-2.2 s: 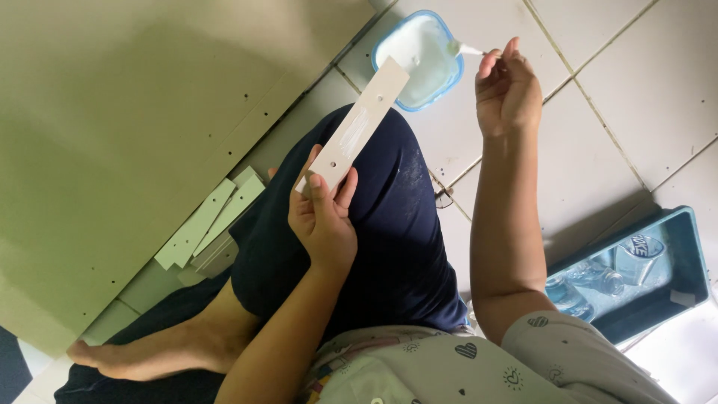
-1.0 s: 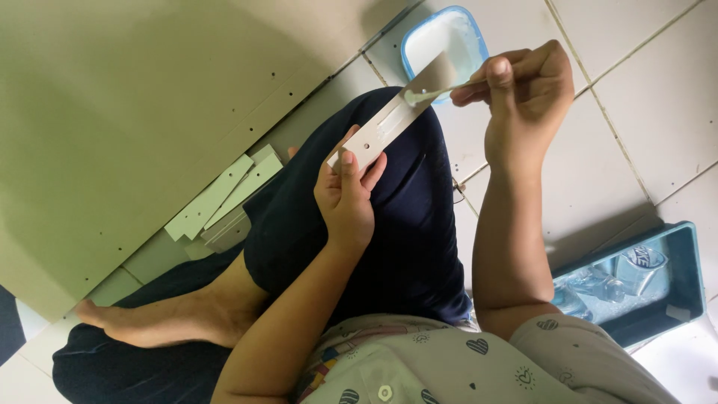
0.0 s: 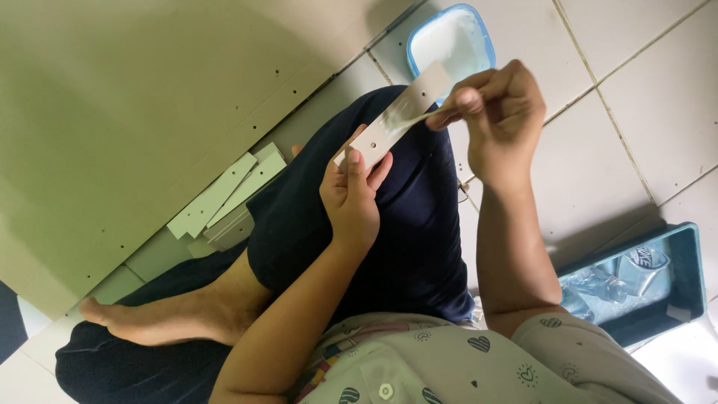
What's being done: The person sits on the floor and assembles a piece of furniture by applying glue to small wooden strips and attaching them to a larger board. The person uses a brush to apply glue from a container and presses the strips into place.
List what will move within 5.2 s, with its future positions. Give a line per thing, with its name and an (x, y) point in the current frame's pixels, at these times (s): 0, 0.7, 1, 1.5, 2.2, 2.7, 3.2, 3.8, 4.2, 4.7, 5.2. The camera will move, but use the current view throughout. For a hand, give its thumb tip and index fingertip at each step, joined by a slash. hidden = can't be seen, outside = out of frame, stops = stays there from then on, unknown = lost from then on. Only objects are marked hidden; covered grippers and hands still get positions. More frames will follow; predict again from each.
thin glue brush: (426, 116) (432, 124) (412, 124) (412, 117) (449, 82) (452, 85) (448, 96) (432, 114) (447, 107) (444, 113) (434, 113)
right hand: (471, 84)/(487, 101) (473, 105)/(493, 120) (459, 96)/(479, 110) (458, 77)/(474, 90) (494, 50)/(504, 70) (498, 52)/(507, 71) (492, 62)/(501, 80) (477, 78)/(488, 93) (495, 80)/(503, 92) (491, 88)/(500, 98) (482, 82)/(491, 96)

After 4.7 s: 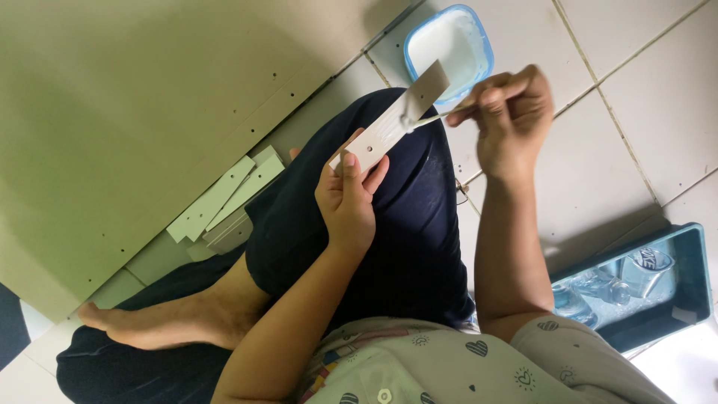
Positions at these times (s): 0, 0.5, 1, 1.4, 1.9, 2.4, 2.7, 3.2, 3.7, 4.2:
thin glue brush: (440, 117) (429, 117) (422, 114) (440, 93) (434, 90) (435, 91) (434, 94) (436, 99) (431, 112) (429, 117)
right hand: (486, 92)/(496, 102) (477, 85)/(487, 99) (464, 76)/(477, 92) (484, 57)/(496, 76) (478, 51)/(491, 72) (480, 54)/(491, 72) (481, 57)/(492, 74) (480, 63)/(490, 80) (481, 75)/(490, 94) (481, 82)/(487, 98)

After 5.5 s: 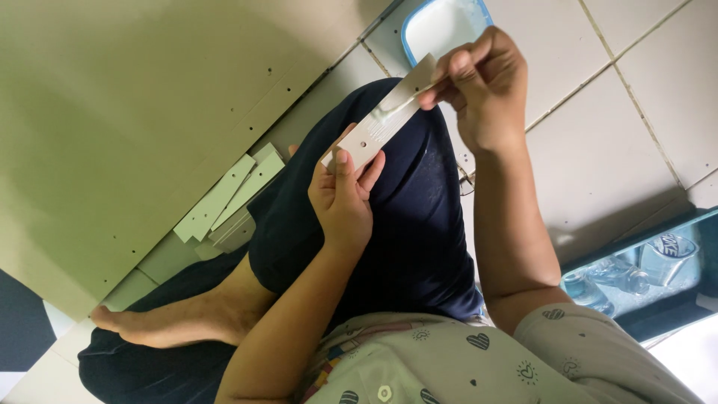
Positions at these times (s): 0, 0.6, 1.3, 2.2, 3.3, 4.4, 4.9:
white strip with two holes: (385, 114) (384, 140) (387, 136) (385, 138) (384, 137) (444, 81) (371, 102)
thin glue brush: (413, 97) (405, 120) (443, 96) (402, 142) (421, 107) (463, 78) (463, 78)
left hand: (341, 156)/(349, 138) (340, 180)/(348, 160) (340, 180)/(347, 160) (338, 178)/(346, 160) (338, 179)/(347, 159) (393, 85)/(407, 77) (283, 146)/(311, 120)
right hand: (460, 47)/(473, 64) (452, 64)/(468, 81) (486, 53)/(500, 73) (451, 98)/(465, 108) (465, 69)/(481, 86) (465, 91)/(490, 93) (441, 79)/(449, 75)

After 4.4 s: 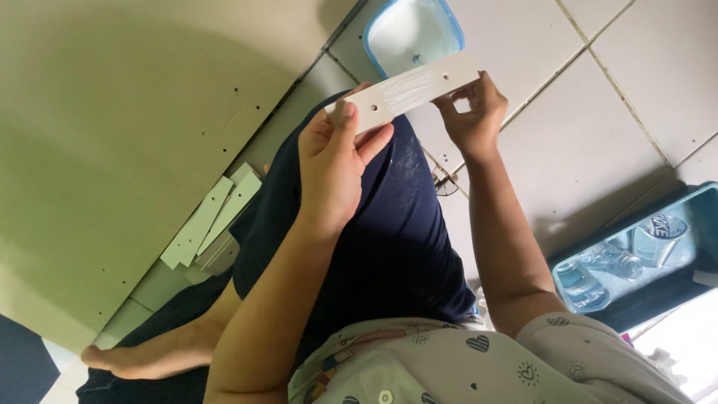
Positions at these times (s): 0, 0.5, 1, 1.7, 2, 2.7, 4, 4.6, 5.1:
white strip with two holes: (408, 90) (329, 124) (223, 295) (134, 220) (200, 109) (248, 124) stops
left hand: (349, 106)/(366, 94) (236, 186)/(268, 151) (158, 338)/(172, 322) (179, 198)/(177, 181) (161, 169)/(159, 156) (214, 160)/(212, 163) (217, 164)/(212, 171) (220, 164)/(216, 171) (234, 159)/(215, 154)
right hand: (435, 94)/(460, 94) (392, 99)/(401, 93) (282, 247)/(281, 234) (182, 171)/(179, 173) (236, 76)/(247, 71) (285, 92)/(301, 93) (285, 95)/(300, 81) (284, 96)/(298, 85) (275, 74)/(294, 70)

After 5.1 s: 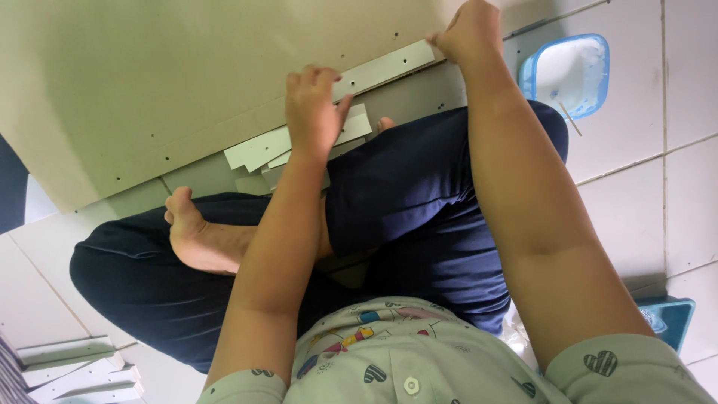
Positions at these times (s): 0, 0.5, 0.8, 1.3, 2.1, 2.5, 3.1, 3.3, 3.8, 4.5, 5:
white strip with two holes: (378, 71) (382, 62) (383, 54) (387, 54) (376, 66) stops
white strip with two holes: hidden hidden hidden hidden hidden hidden hidden hidden (317, 142) (298, 109) (288, 94)
white strip with two holes: hidden hidden hidden hidden hidden hidden hidden hidden (318, 147) (303, 112) (305, 110)
left hand: (345, 95)/(334, 81) (333, 87)/(344, 89) (323, 83)/(338, 91) (349, 78)/(354, 58) (356, 98)/(346, 71) (301, 156)/(296, 132) (300, 146)/(299, 144) (299, 143)/(300, 145) (309, 150)/(310, 146) (303, 125)/(275, 99) (303, 121)/(300, 108)
right hand: (424, 40)/(446, 46) (419, 28)/(419, 22) (382, 64)/(369, 38) (381, 63)/(367, 43) (469, 64)/(450, 33) (336, 133)/(328, 120) (340, 129)/(348, 127) (342, 129)/(346, 126) (339, 146)/(332, 134) (311, 134)/(303, 110) (310, 128)/(305, 109)

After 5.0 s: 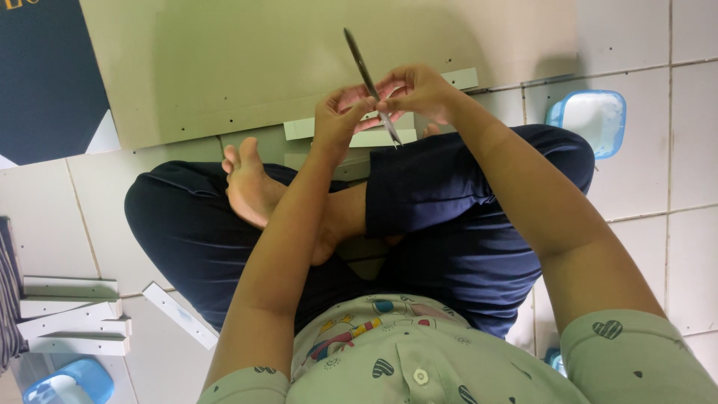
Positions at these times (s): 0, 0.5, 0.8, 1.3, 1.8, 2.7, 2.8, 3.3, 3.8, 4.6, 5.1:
thin glue brush: (591, 153) (591, 153) (591, 153) (591, 153) (591, 153) (617, 102) (617, 104) (667, 148) (655, 162) (654, 143) (650, 139)
white strip with two holes: (366, 76) (341, 75) (369, 97) (521, 106) (641, 59) (605, 53) (607, 54) (619, 80) (599, 143) (570, 123) (581, 128)
white strip with two holes: (375, 94) (352, 117) (357, 129) stops
left hand: (374, 100)/(371, 92) (343, 122)/(345, 110) (362, 138)/(355, 150) (477, 89)/(479, 98) (578, 70)/(585, 81) (559, 84)/(549, 71) (559, 82)/(548, 76) (561, 91)/(551, 99) (545, 149)/(536, 157) (518, 134)/(509, 137) (529, 132)/(518, 139)
right hand: (376, 108)/(374, 94) (384, 101)/(388, 108) (393, 92)/(388, 93) (562, 111)/(560, 100) (591, 173)/(612, 158) (637, 110)/(629, 124) (640, 113)/(632, 129) (701, 169)/(695, 180) (710, 181)/(698, 208) (698, 166)/(686, 173) (674, 138)/(669, 152)

